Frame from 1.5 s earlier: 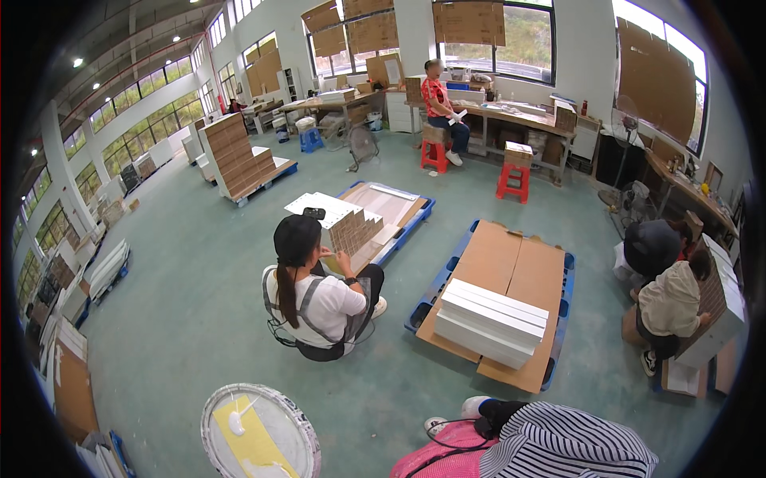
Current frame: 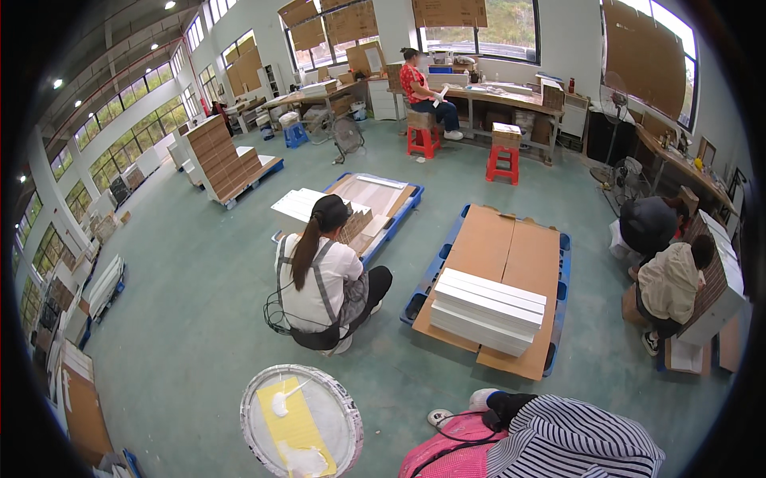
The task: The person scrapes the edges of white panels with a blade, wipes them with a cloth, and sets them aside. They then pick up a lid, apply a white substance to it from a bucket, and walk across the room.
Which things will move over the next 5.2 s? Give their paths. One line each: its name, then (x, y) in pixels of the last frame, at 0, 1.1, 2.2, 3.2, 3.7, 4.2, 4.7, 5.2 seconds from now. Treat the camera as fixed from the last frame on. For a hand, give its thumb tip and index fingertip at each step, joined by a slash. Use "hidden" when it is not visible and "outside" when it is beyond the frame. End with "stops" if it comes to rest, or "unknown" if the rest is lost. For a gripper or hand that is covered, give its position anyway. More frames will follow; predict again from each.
round white bucket lid with yellow strip: (302, 424) (316, 440) (172, 359) (174, 240) (200, 194) (233, 167) (246, 150) (263, 137)
left hand: (295, 474)/(301, 460) outside (164, 383)/(171, 380) (157, 249)/(163, 250) (185, 197)/(190, 200) (218, 169)/(223, 172) (233, 153)/(237, 154) (251, 139)/(255, 141)
right hand: (471, 410)/(474, 408) (435, 420)/(441, 418) (276, 341)/(284, 345) (245, 262)/(249, 266) (245, 231)/(248, 236) (268, 215)/(271, 219) (273, 181)/(276, 184) (289, 166)/(293, 169)

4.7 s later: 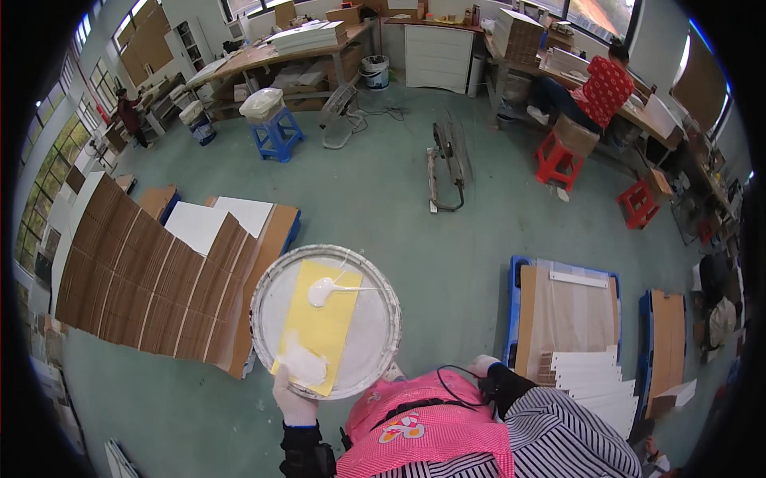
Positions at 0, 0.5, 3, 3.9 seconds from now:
round white bucket lid with yellow strip: (326, 321) (301, 193) (212, 79) hidden
left hand: (281, 366)/(292, 351) (263, 218)/(274, 216) (199, 83)/(203, 85) (232, 68)/(235, 71)
right hand: (467, 373)/(472, 372) (432, 281)/(442, 283) (253, 108)/(252, 112) (258, 108)/(261, 111)

